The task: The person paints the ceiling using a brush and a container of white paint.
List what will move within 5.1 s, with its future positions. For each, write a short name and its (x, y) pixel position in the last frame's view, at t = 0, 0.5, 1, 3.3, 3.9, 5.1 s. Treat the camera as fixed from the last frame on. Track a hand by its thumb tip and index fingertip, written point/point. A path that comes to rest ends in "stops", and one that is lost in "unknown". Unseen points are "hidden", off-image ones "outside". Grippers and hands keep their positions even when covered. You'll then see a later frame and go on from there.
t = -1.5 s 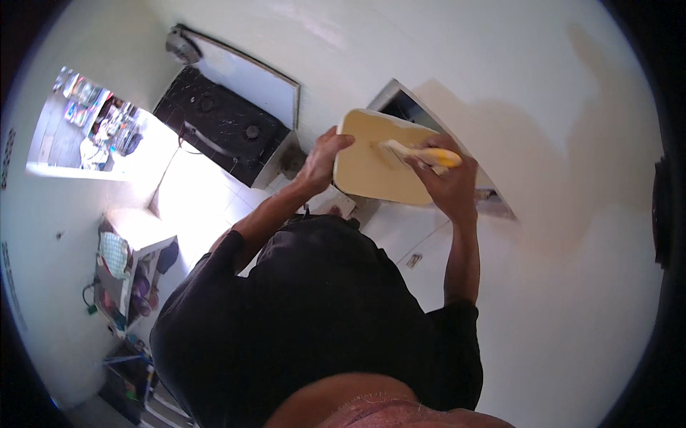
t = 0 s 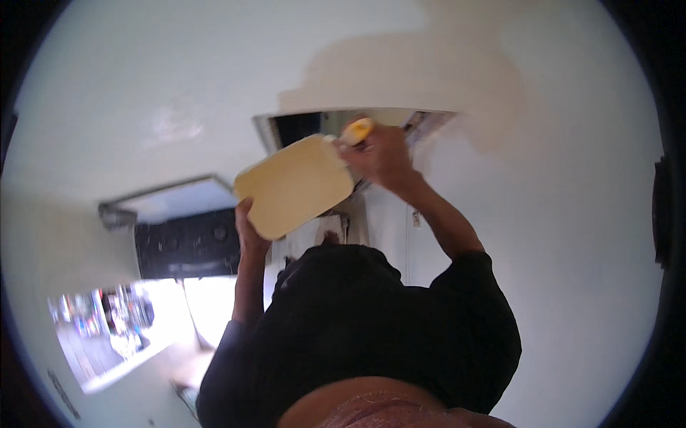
rectangular plastic paint container: (294, 186) (294, 174) (319, 186) (336, 154) (295, 154) (270, 157)
yellow-handled paintbrush: (347, 140) (344, 181) (335, 151) (490, 140) (454, 93) (477, 91)
left hand: (253, 197)/(270, 192) (252, 182)/(272, 170) (273, 181)/(293, 173) (290, 149)/(307, 142) (252, 160)/(265, 147) (229, 166)/(238, 157)
right hand: (340, 147)/(349, 139) (340, 196)/(343, 180) (335, 165)/(334, 147) (486, 136)/(492, 136) (448, 84)/(454, 90) (472, 86)/(475, 88)

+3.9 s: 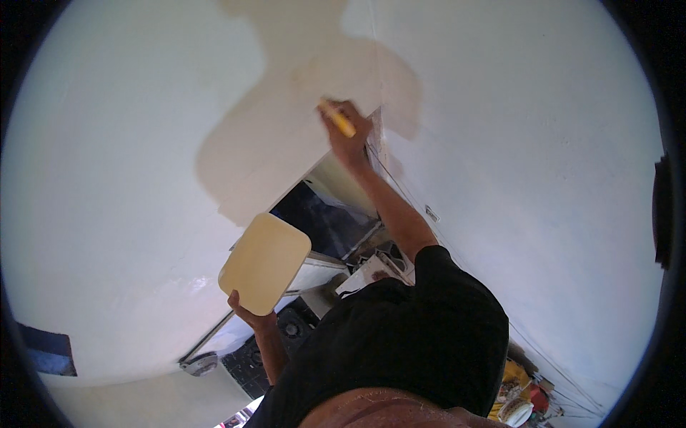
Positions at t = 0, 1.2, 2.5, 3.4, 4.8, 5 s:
rectangular plastic paint container: (265, 263) (254, 274) (265, 279) (275, 269) (276, 259) (271, 254)
yellow-handled paintbrush: (332, 113) (352, 88) (339, 66) (250, 243) (268, 196) (276, 239)
left hand: (235, 291)/(242, 273) (228, 302)/(233, 290) (251, 303)/(258, 292) (256, 298)/(266, 284) (252, 289)/(262, 272) (247, 283)/(256, 264)
right hand: (319, 112)/(329, 111) (344, 88)/(348, 87) (329, 67)/(337, 62) (256, 249)/(248, 242) (264, 202)/(268, 186) (283, 235)/(273, 225)

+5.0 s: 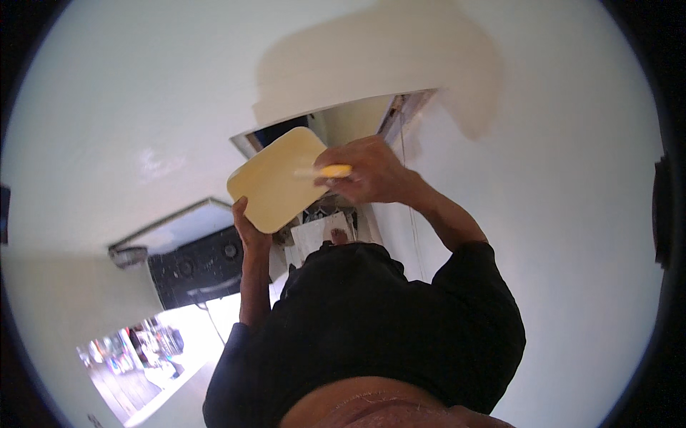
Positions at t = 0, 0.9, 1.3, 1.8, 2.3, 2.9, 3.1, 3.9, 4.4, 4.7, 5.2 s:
rectangular plastic paint container: (279, 180) (253, 177) (240, 190) (240, 191) (236, 201) (236, 202) (236, 203) (257, 213) (279, 195) (276, 195) (269, 221)
yellow-handled paintbrush: (322, 172) (458, 98) (409, 99) (438, 105) (464, 103) (372, 112) (458, 91) (323, 141) (289, 183) (280, 183) (271, 187)
left hand: (242, 198)/(256, 182) (217, 199)/(223, 184) (206, 214)/(216, 198) (204, 215)/(219, 197) (218, 232)/(205, 218) (215, 235)/(203, 222) (232, 238)/(206, 229) (224, 231)/(235, 222) (244, 219)/(258, 205) (245, 221)/(258, 213) (230, 236)/(243, 220)
right hand: (329, 172)/(328, 157) (453, 91)/(457, 97) (399, 97)/(404, 98) (435, 99)/(438, 101) (459, 99)/(463, 101) (364, 111)/(369, 106) (452, 83)/(455, 86) (323, 147)/(329, 131) (289, 186)/(290, 173) (280, 193)/(280, 178) (274, 194)/(266, 186)

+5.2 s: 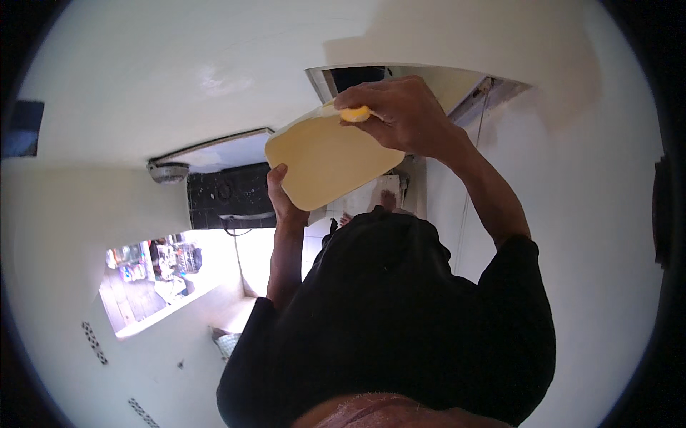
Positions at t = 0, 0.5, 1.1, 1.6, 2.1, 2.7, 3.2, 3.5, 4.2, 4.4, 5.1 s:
rectangular plastic paint container: (330, 156) (323, 144) (333, 143) (324, 145) (330, 146) (346, 146) (348, 149) (347, 146) (308, 159) (306, 157) (304, 164)
yellow-handled paintbrush: (349, 113) (362, 144) (386, 84) (355, 150) (393, 108) (397, 133) (400, 167) (538, 121) hidden hidden hidden
left hand: (282, 163)/(301, 149) (282, 159)/(301, 147) (290, 163)/(306, 153) (287, 165)/(304, 150) (282, 163)/(303, 152) (293, 157)/(313, 142) (297, 159)/(318, 142) (287, 155)/(309, 137) (263, 176)/(281, 157) (255, 175)/(275, 153) (254, 189)/(275, 164)
right hand: (350, 123)/(345, 110) (366, 160)/(363, 141) (385, 81)/(395, 67) (356, 158)/(359, 142) (389, 115)/(401, 104) (395, 135)/(408, 123) (399, 178)/(408, 160) (517, 112)/(525, 111) unknown

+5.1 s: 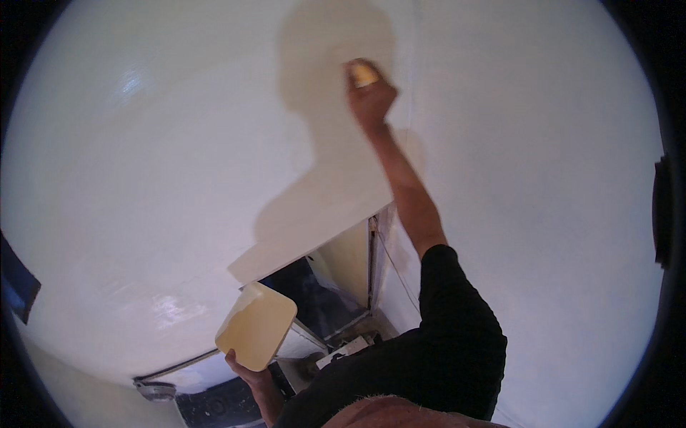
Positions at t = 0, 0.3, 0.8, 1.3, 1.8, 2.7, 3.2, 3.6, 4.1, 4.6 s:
yellow-handled paintbrush: (361, 72) (309, 62) (376, 40) (290, 60) (225, 129) (247, 303) (244, 293) (264, 313) (260, 268) (254, 292)
left hand: (230, 351)/(238, 333) (226, 350)/(237, 334) (239, 349)/(249, 338) (238, 351)/(247, 341) (235, 351)/(244, 338) (239, 350)/(248, 336) (241, 344)/(251, 331) (238, 338)/(249, 326) stops
right hand: (342, 73)/(349, 68) (306, 60)/(312, 58) (362, 37)/(372, 35) (289, 57)/(295, 57) (217, 135)/(221, 127) (248, 306)/(247, 297) (250, 297)/(244, 290) (268, 313)/(262, 307) (256, 270)/(260, 263) (254, 293)/(254, 283)

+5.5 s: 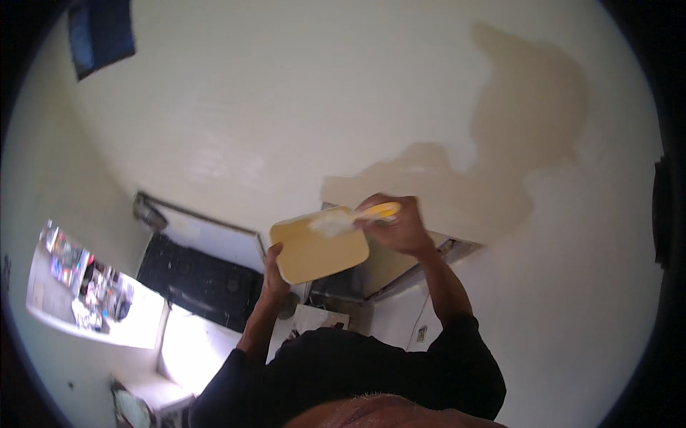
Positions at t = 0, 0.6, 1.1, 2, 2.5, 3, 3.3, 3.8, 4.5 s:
rectangular plastic paint container: (318, 246) (312, 241) (310, 236) (295, 248) (290, 251) (298, 247) (292, 255) (298, 255) (313, 254)
yellow-handled paintbrush: (356, 217) (424, 163) (498, 89) (517, 96) (397, 19) (571, 141) (381, 64) (562, 169) (362, 192)
left hand: (278, 245)/(297, 244) (271, 239)/(288, 231) (269, 235)/(287, 232) (252, 248)/(272, 241) (252, 255)/(269, 250) (256, 248)/(276, 241) (259, 259)/(272, 252) (265, 260)/(275, 252) (273, 256)/(290, 254)
right hand: (357, 223)/(362, 212) (427, 160)/(431, 161) (502, 89)/(506, 94) (513, 85)/(521, 89) (386, 18)/(399, 14) (571, 129)/(574, 136) (374, 67)/(382, 60) (560, 155)/(562, 162) (363, 186)/(370, 182)

